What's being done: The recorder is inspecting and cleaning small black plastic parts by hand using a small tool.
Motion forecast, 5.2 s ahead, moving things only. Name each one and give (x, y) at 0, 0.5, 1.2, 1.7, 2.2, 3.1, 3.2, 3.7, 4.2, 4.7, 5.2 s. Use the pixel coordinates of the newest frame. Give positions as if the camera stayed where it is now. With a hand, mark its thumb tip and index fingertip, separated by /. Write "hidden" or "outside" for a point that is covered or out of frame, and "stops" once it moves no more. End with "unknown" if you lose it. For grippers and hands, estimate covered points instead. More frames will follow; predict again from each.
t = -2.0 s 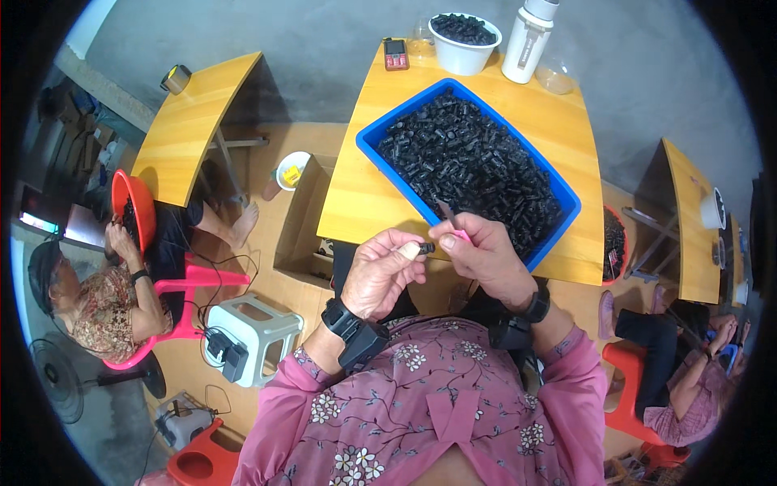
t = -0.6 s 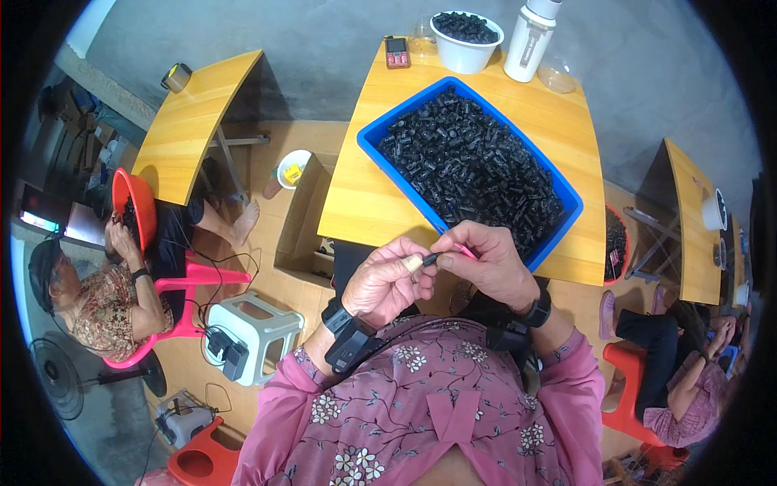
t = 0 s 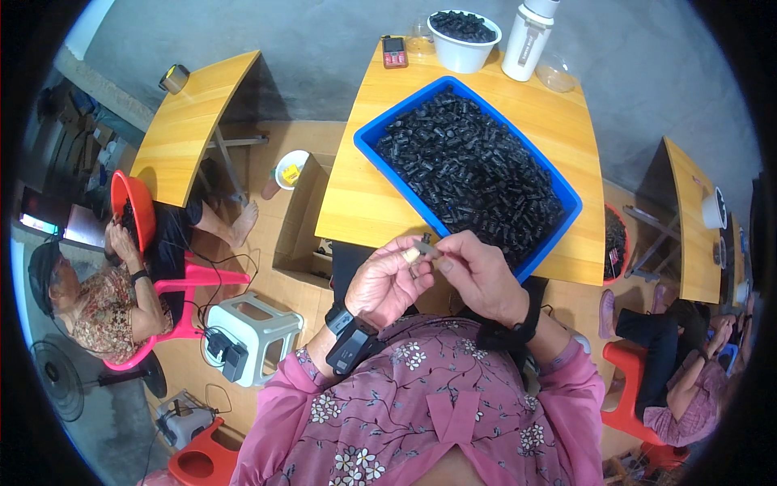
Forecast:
small knife with pink handle: (431, 252) (424, 252) (426, 245) (420, 249) (421, 250) (420, 248) (419, 248) (452, 238) (447, 244) (448, 246) (421, 253)
right hand: (443, 262)/(441, 251) (439, 262)/(438, 249) (439, 255)/(437, 242) (437, 263)/(435, 248) (436, 261)/(435, 249) (437, 260)/(435, 248) (436, 260)/(434, 248) (438, 248)/(441, 232) (434, 248)/(436, 251) (433, 250)/(437, 247) (438, 266)/(441, 255)

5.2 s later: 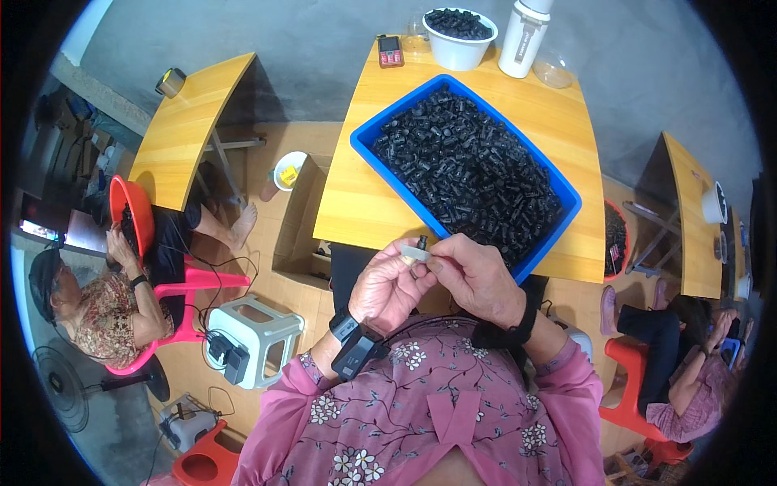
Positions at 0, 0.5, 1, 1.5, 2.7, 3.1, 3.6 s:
small knife with pink handle: (419, 254) (417, 251) (406, 252) (402, 262) (449, 238) (431, 243) (436, 244)
small black plastic part: (421, 244) (420, 245) (411, 246) (403, 249) (409, 249) (413, 258) (414, 254)
left hand: (406, 256)/(413, 242) (405, 256)/(413, 240) (394, 261)/(403, 242) (388, 263)/(397, 244) (393, 256)/(403, 246) (399, 263)/(407, 252) (400, 262)/(405, 253)
right hand: (436, 267)/(439, 256) (433, 263)/(438, 256) (425, 261)/(429, 257) (421, 272)/(425, 263) (435, 247)/(438, 230) (418, 255)/(420, 250) (418, 257)/(415, 249)

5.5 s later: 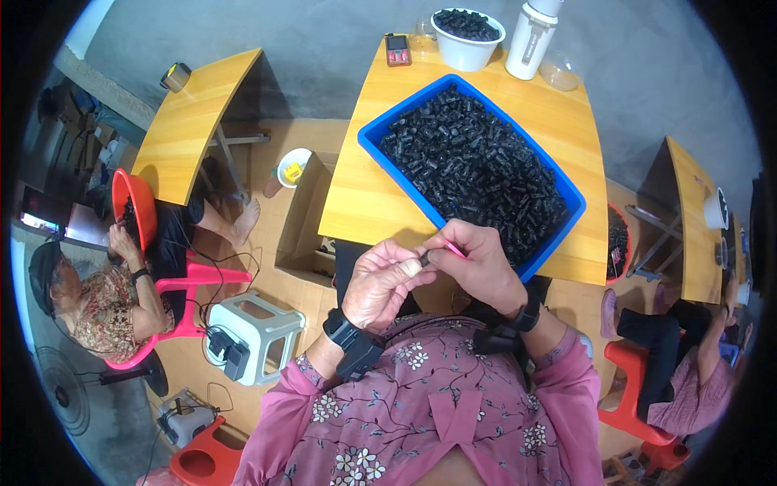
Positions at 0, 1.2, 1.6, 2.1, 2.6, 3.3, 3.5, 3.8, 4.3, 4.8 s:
small knife with pink handle: (449, 245) (468, 193) (466, 213) (445, 246) (443, 240) (417, 253) stops
left hand: (410, 261)/(410, 258) (302, 235)/(295, 225) (361, 236)/(364, 222) (410, 246)/(415, 234) (408, 248)/(417, 242) (399, 246)/(410, 236) (400, 248)/(410, 236) stops
right hand: (430, 253)/(433, 249) (463, 201)/(470, 194) (452, 221)/(457, 216) (428, 253)/(434, 256) (433, 247)/(433, 259) (433, 263)/(436, 253) stops

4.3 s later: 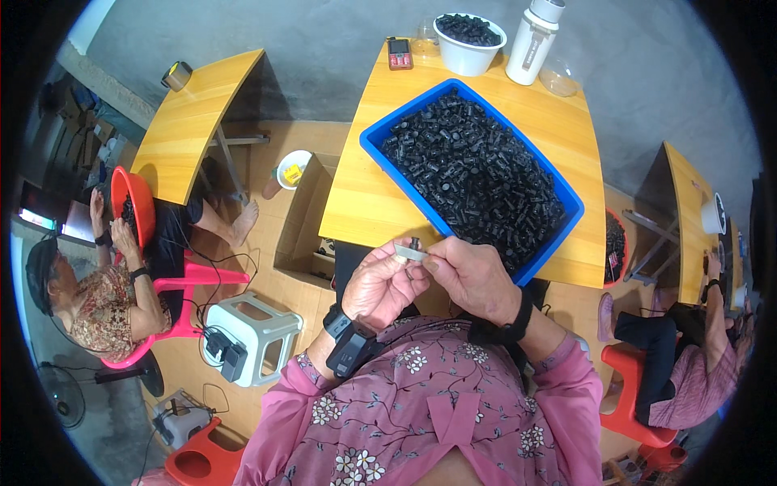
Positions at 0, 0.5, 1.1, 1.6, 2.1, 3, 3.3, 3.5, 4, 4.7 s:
small knife with pink handle: (413, 254) (412, 253) (413, 264) (425, 242) (421, 243) (420, 246) (451, 227) (444, 230) (440, 229) (451, 227)
left hand: (399, 257)/(408, 241) (398, 254)/(406, 242) (391, 259)/(400, 246) (399, 249)/(409, 243) (401, 246)/(413, 245) (397, 247)/(410, 243) (405, 247)/(415, 242) (408, 251)/(417, 250) stops
right hand: (432, 263)/(435, 255) (428, 264)/(438, 259) (432, 273)/(434, 261) (440, 252)/(439, 261) (438, 249)/(441, 266) (436, 253)/(437, 273) (431, 249)/(434, 242) (425, 256)/(428, 243) (425, 252)/(425, 246) (441, 251)/(435, 242)

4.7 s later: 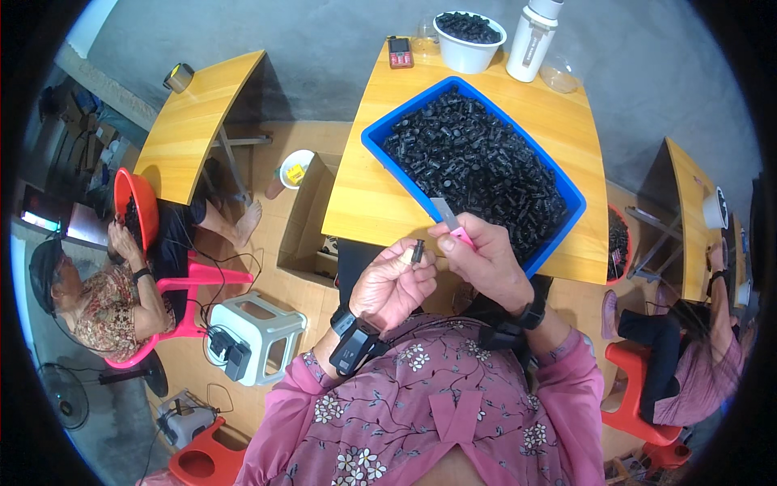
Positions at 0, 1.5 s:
small knife with pink handle: (453, 224) (416, 257)
right hand: (443, 247)/(436, 238) (432, 270)/(430, 250)

